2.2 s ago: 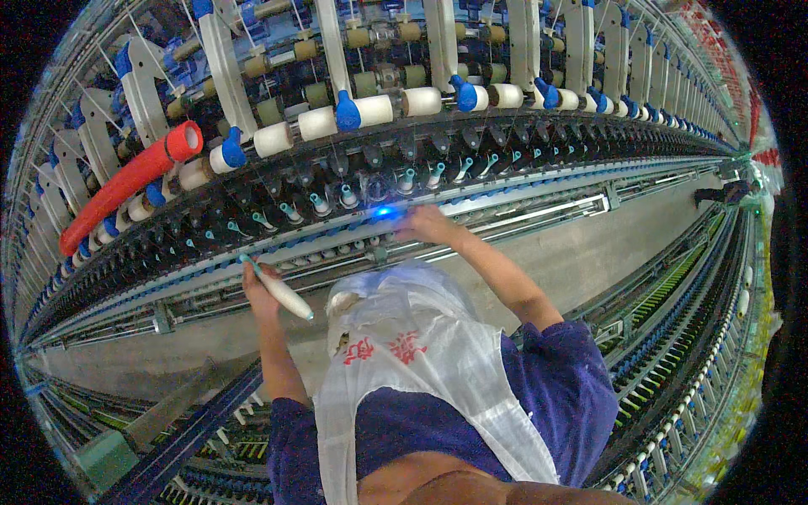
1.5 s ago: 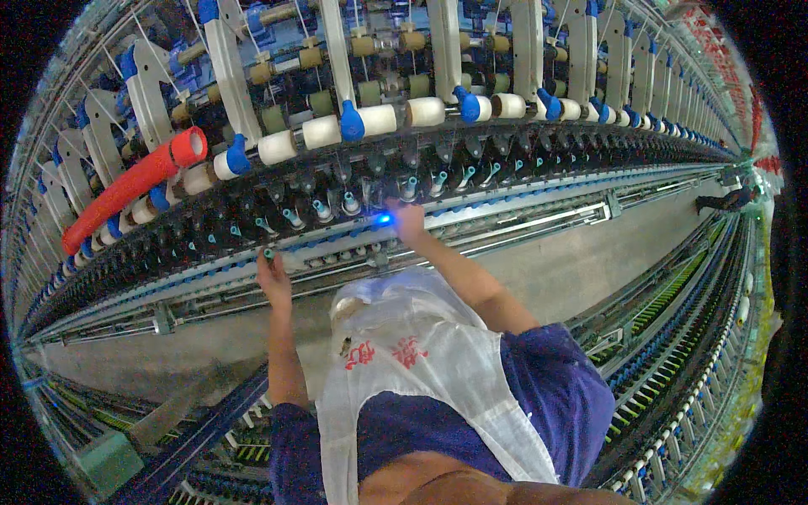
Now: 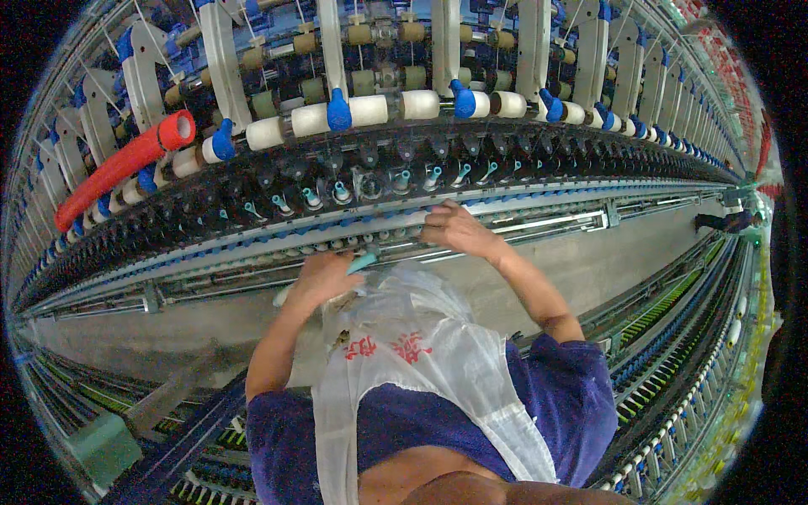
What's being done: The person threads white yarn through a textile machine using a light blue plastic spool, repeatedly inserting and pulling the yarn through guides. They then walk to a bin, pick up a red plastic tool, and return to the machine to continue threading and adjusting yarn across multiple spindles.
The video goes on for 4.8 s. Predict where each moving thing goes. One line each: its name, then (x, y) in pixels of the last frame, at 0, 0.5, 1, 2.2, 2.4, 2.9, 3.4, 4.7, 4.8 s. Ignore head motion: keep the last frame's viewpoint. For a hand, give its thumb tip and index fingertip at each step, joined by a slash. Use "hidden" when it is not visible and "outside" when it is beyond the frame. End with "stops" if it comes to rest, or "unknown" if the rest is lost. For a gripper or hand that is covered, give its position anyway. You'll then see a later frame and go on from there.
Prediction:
light blue spool with white yarn: (343, 269) (335, 257) (365, 230) (296, 274) (262, 277) (257, 295) (309, 234) hidden hidden
left hand: (365, 275)/(350, 254) (301, 217)/(323, 215) (346, 199)/(349, 189) (295, 279)/(296, 267) (274, 274)/(276, 265) (239, 257)/(247, 253) (296, 242)/(293, 228) (353, 233)/(352, 225) (361, 205)/(364, 199)
right hand: (442, 202)/(441, 206) (381, 205)/(379, 197) (380, 222)/(377, 210) (527, 162)/(520, 162) (520, 162)/(514, 167) (385, 221)/(374, 209) (377, 184)/(378, 181) (372, 208)/(372, 211) (364, 205)/(367, 200)

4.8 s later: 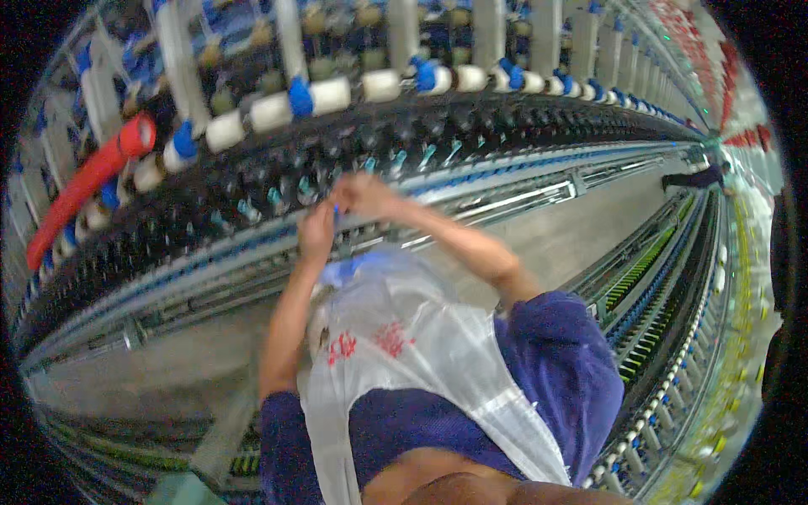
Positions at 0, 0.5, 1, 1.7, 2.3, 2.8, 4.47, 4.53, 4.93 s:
yellow plastic bobbin tube: hidden hidden hidden hidden hidden hidden (735, 273) (734, 261) (723, 228)
left hand: (333, 206)/(335, 199) (347, 136)/(351, 135) (318, 180)/(300, 162) (568, 206)/(566, 203) (642, 222)/(641, 220) (648, 198)/(646, 196) (736, 271)/(734, 275) (735, 262)/(733, 267) (712, 238)/(713, 244)
right hand: (337, 205)/(339, 199) (343, 63)/(346, 66) (462, 301)/(465, 297) (560, 279)/(561, 275) (578, 311)/(575, 312) (648, 239)/(647, 239) (746, 277)/(745, 282) (745, 274)/(744, 278) (733, 237)/(735, 241)

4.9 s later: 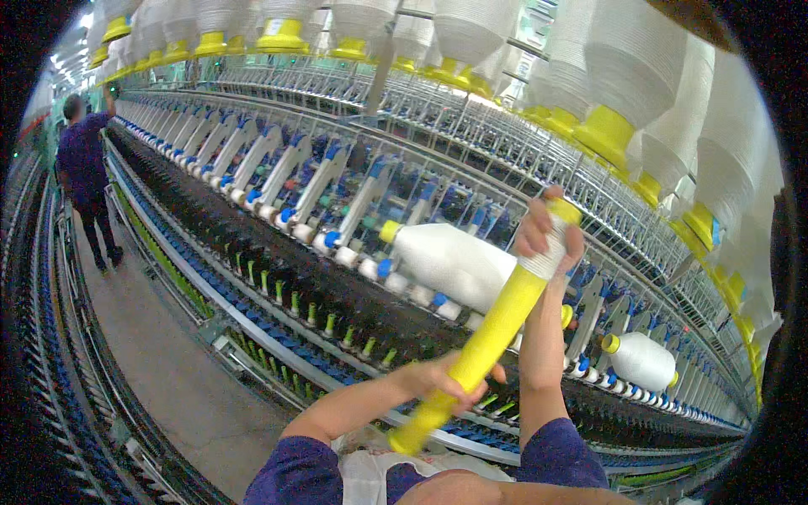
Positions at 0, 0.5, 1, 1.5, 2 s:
yellow plastic bobbin tube: (490, 335) (392, 305) (307, 207) (319, 209) (319, 209)
wad of leftover white roving: (544, 250) (477, 184) (476, 268) hidden hidden
left hand: (461, 351)/(463, 320) (395, 335)/(397, 310) (323, 227)/(312, 195) (346, 435)/(343, 443) (411, 313)/(415, 302)
right hand: (570, 226)/(552, 192) (476, 188)/(491, 170) (484, 259)/(478, 248) (486, 369)/(495, 346) (542, 328)/(552, 302)

